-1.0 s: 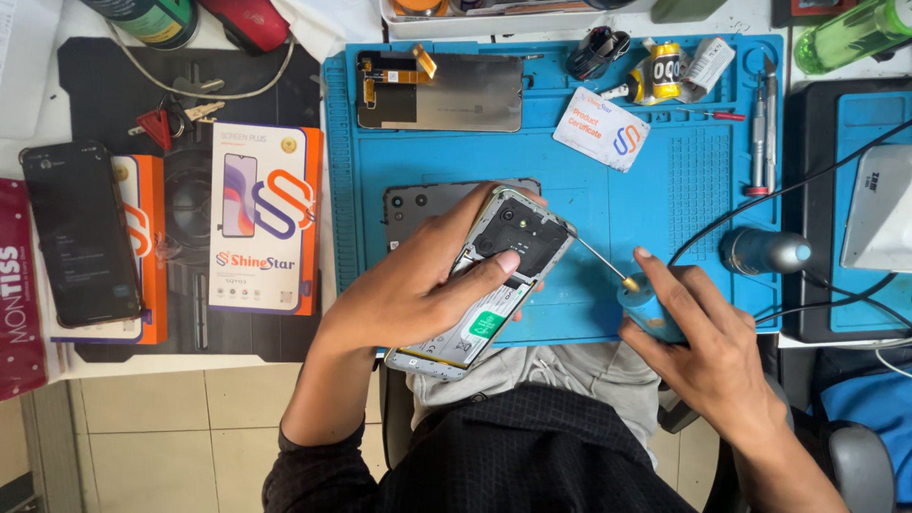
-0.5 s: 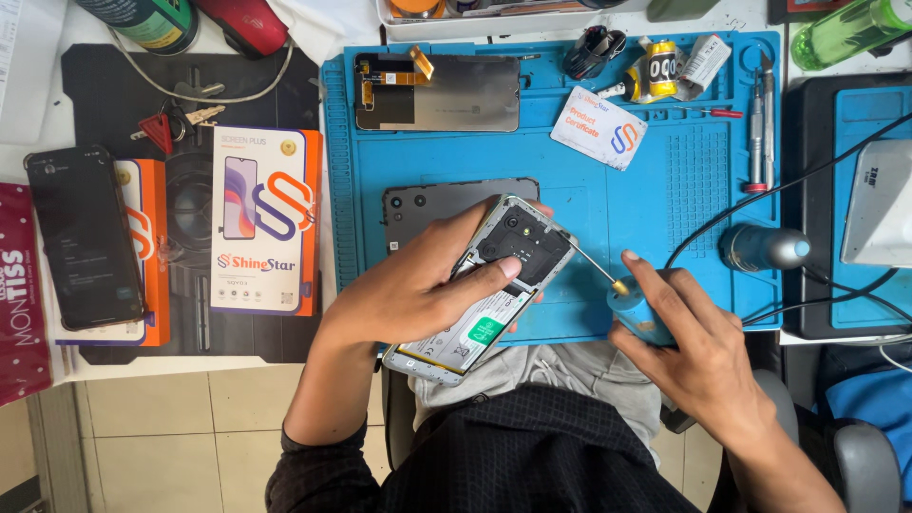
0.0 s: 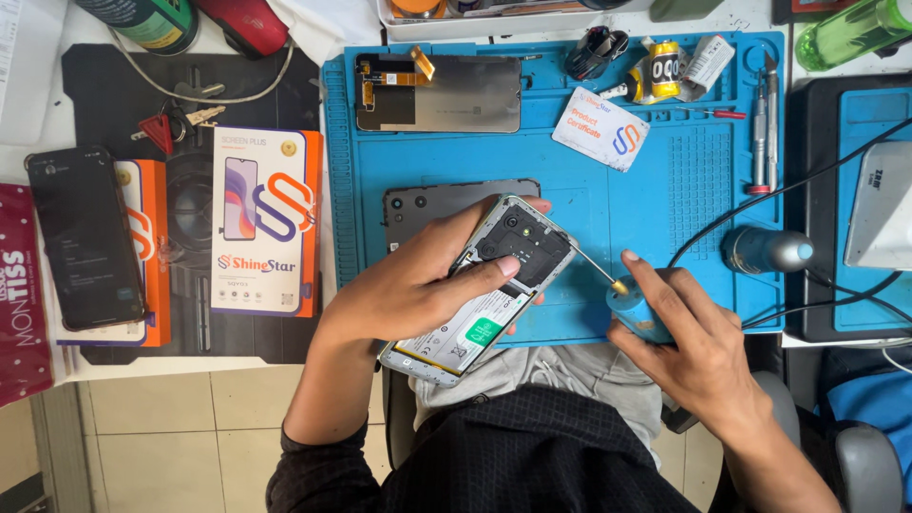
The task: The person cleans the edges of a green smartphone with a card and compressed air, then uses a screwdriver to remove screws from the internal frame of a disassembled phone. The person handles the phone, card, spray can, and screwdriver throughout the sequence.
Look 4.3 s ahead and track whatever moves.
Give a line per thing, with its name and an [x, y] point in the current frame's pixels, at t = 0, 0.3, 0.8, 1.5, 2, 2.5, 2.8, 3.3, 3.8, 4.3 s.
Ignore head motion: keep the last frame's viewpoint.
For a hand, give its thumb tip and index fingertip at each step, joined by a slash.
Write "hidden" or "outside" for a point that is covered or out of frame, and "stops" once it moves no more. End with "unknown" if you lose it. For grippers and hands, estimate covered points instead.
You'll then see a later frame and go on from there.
opened smartphone with exposed battery: [479, 292] [478, 291] [478, 281] [484, 294] [486, 303] [478, 323] [472, 333] [475, 344] [475, 351] [474, 356]
blue electric tool with thin metal shaft: [638, 312] [634, 312] [641, 312] [637, 314] [632, 311] [675, 308] [693, 301] [699, 294] [696, 274] [688, 265]
left hand: [514, 270]/[537, 205] [514, 270]/[539, 206] [515, 260]/[533, 194] [529, 272]/[549, 206] [530, 282]/[555, 223] [525, 306]/[559, 245] [524, 319]/[559, 262] [532, 331]/[571, 276] [533, 343]/[574, 292] [531, 348]/[570, 290]
right hand: [614, 325]/[631, 252] [612, 322]/[632, 251] [614, 331]/[631, 254] [612, 332]/[628, 259] [607, 330]/[620, 254] [657, 340]/[645, 254] [680, 336]/[656, 255] [690, 322]/[641, 253] [691, 298]/[639, 248] [687, 292]/[630, 243]

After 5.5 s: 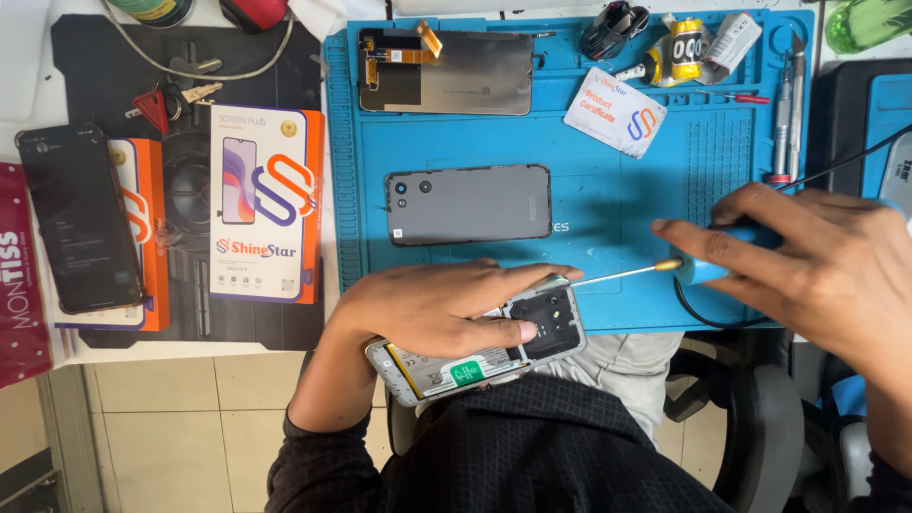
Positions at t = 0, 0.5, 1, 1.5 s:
opened smartphone with exposed battery: [475, 342] [481, 347] [516, 331] [509, 158]
blue electric tool with thin metal shaft: [715, 261] [708, 276] [691, 284] [606, 299]
left hand: [535, 334]/[580, 273] [534, 344]/[570, 246] [407, 189]/[534, 170] [556, 237]/[535, 147]
right hand: [705, 279]/[661, 225] [675, 299]/[655, 235] [627, 310]/[633, 262] [559, 296]/[581, 250]

